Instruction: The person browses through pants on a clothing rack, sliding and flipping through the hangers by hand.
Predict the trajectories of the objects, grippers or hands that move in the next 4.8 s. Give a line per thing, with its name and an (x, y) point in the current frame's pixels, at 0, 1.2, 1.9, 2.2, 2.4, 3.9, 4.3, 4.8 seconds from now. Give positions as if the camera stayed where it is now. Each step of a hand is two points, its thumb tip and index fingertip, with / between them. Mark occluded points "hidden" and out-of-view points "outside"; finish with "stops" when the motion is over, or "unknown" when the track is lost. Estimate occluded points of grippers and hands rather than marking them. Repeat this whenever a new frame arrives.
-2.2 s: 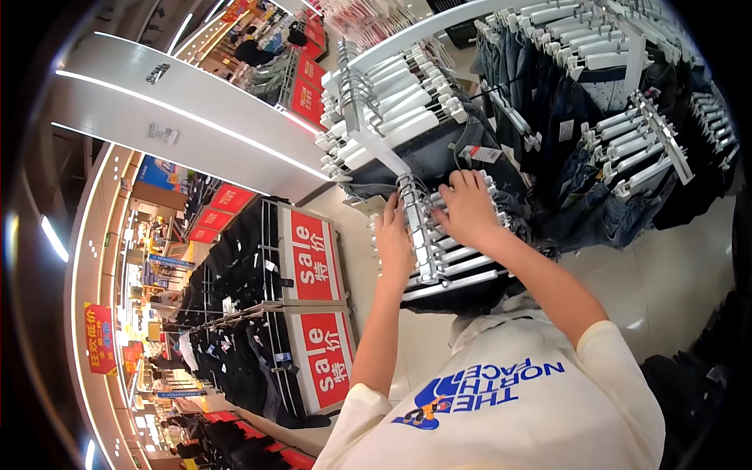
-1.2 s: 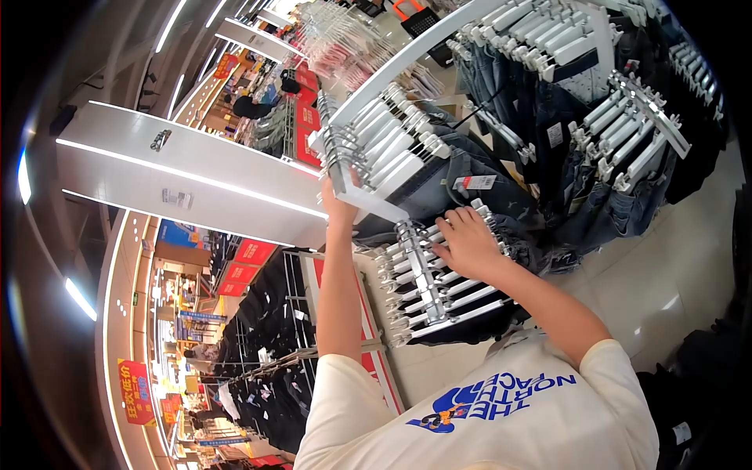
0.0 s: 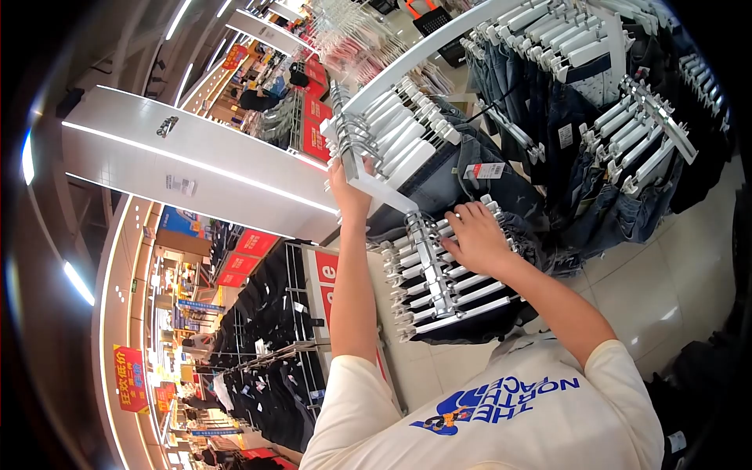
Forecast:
left hand: (367, 160)/(360, 158) (377, 168)/(380, 162) (379, 176)/(375, 166) (379, 175)/(371, 174) (379, 179)/(374, 177) (395, 213)/(377, 189) (399, 228)/(381, 198) (449, 309)/(440, 291)

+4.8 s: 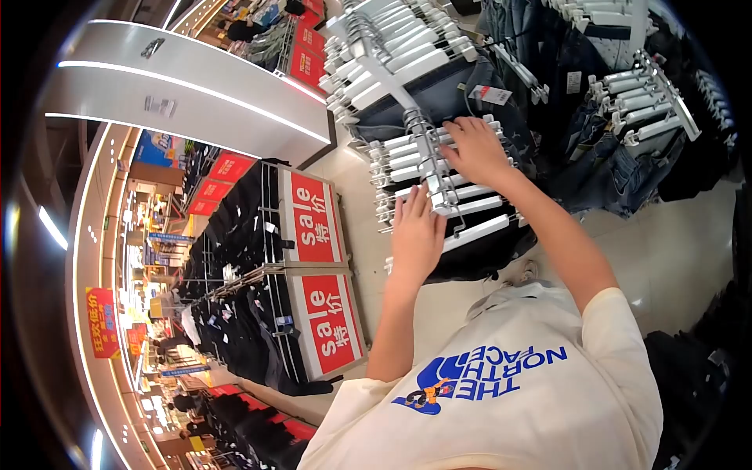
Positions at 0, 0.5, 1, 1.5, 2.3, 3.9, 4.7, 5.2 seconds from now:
bunch of jeans on white clip hangers: (640, 103) (640, 103) (640, 103) (640, 103) (650, 98) (681, 139) (715, 196) (691, 191)
left hand: (440, 216)/(432, 196) (452, 231)/(440, 206) (469, 250)/(454, 230) (634, 188)/(638, 161) (642, 92)/(634, 76) (690, 149)/(686, 133) (717, 215)/(718, 196) (693, 214)/(694, 196)
right hand: (444, 147)/(447, 123) (521, 178)/(523, 155) (568, 361)/(572, 360) (634, 311)/(634, 310) (637, 342)/(635, 342) (669, 105)/(664, 94) (718, 173)/(716, 167) (701, 184)/(696, 173)

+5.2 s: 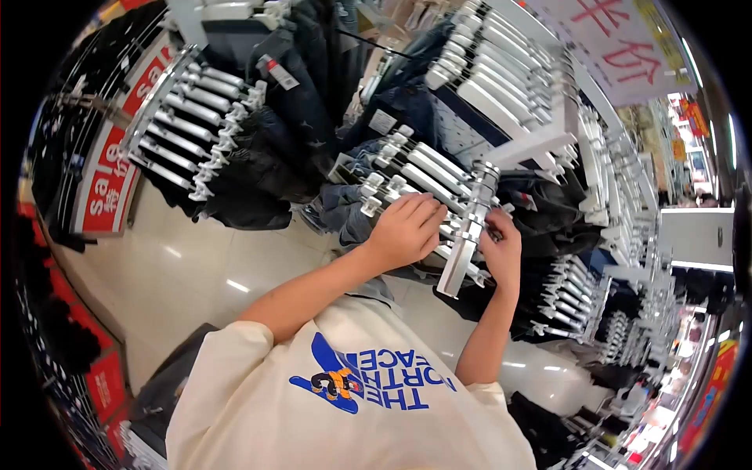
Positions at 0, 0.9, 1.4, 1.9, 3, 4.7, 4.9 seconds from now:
bunch of jeans on white clip hangers: (452, 214) (443, 258) (437, 275) (439, 277) (439, 314) (446, 329) (441, 331)
left hand: (431, 228)/(446, 208) (425, 268)/(429, 257) (416, 293)/(422, 284) (412, 296)/(430, 283) (406, 320)/(433, 304) (432, 265)/(452, 267) (429, 270)/(437, 272)
right hand: (475, 229)/(479, 217) (468, 273)/(473, 256) (442, 301)/(461, 281) (432, 305)/(451, 288) (436, 334)/(449, 319) (480, 368)/(490, 358) (481, 370)/(489, 360)

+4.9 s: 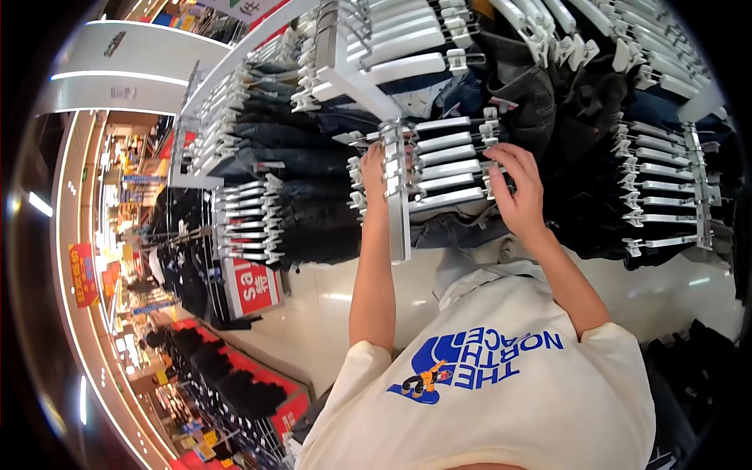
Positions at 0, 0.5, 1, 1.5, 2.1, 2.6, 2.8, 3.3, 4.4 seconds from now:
bunch of jeans on white clip hangers: (423, 170) (430, 169) (449, 196) stops
bunch of blue jeans on wide white hangers: (382, 47) (382, 47) (416, 34) (437, 42) (422, 38) stops
left hand: (383, 146)/(398, 142) (355, 141)/(351, 129) (379, 29)/(385, 24) (388, 28)/(393, 23) (384, 27)/(392, 21) (398, 36)/(393, 29) (390, 34)/(382, 25) (393, 38)/(388, 37) (379, 37)/(377, 24)
right hand: (496, 170)/(489, 153) (499, 179)/(495, 160) (514, 208)/(511, 189) (555, 154)/(550, 137) (444, 30)/(440, 28) (443, 32)/(455, 34) (451, 28)/(447, 30) (452, 36)/(441, 37) (458, 41)/(449, 50)

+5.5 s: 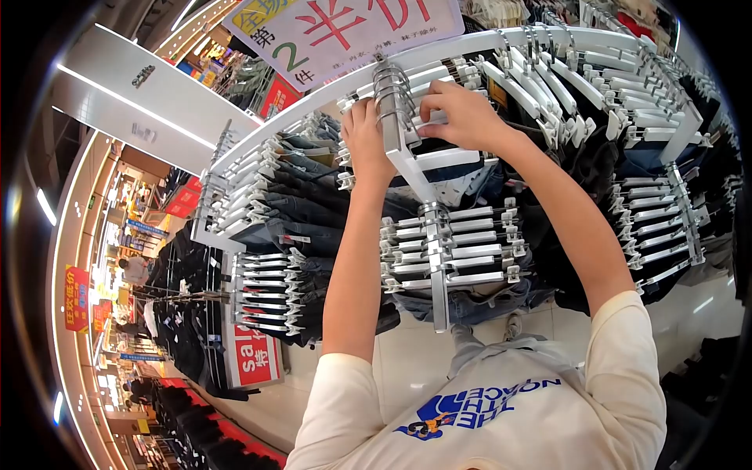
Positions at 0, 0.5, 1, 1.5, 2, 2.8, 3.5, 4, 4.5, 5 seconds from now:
left hand: (386, 129)/(380, 104) (398, 130)/(382, 104) (398, 136)/(386, 116) (400, 134)/(386, 115) (404, 134)/(392, 122) (404, 144)/(395, 131) (401, 141)/(396, 131) (400, 139)/(394, 132) (398, 138)/(389, 123) (399, 136)/(391, 121)
right hand: (421, 133)/(430, 121) (425, 138)/(433, 125) (435, 157)/(433, 129) (431, 147)/(431, 124) (437, 135)/(433, 118) (440, 142)/(435, 122) (434, 112)/(436, 96) (435, 113)/(434, 94) (433, 115)/(434, 100) (433, 113)/(436, 103)

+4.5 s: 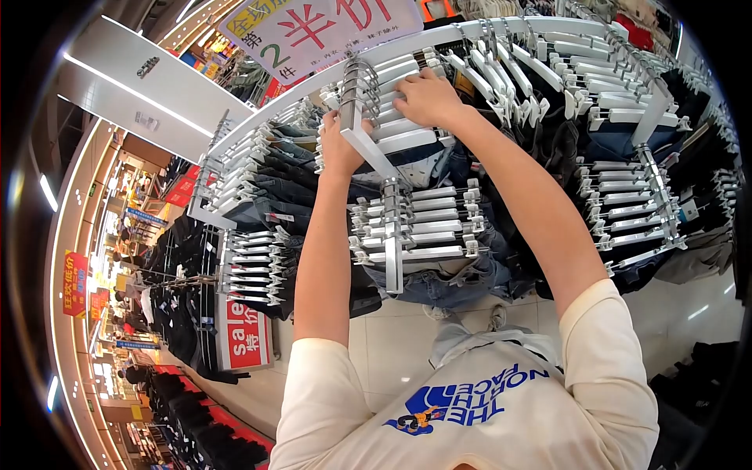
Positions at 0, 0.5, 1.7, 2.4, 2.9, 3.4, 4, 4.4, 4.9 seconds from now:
dark gray jeans on white hanger: (472, 78) (472, 78) (472, 78) (472, 78) (459, 79) (473, 87) (478, 88) (462, 93) (468, 93)
black jeans on white hanger: (490, 73) (490, 73) (490, 73) (490, 73) (490, 73) (497, 84) (498, 78) (501, 87) (502, 87)
left hand: (365, 123)/(359, 110) (367, 121)/(362, 109) (367, 122)/(357, 103) (363, 124)/(354, 108) (366, 128)/(362, 121) (340, 138)/(336, 123) (529, 130)/(523, 110) (478, 138)/(483, 129) (511, 135)/(513, 85)
right hand: (396, 102)/(400, 89) (395, 101)/(402, 92) (400, 102)/(398, 90) (402, 106)/(409, 94) (449, 85)/(447, 79) (506, 97)/(500, 82) (520, 107)/(508, 87) (521, 97)/(514, 84) (521, 97)/(511, 85)

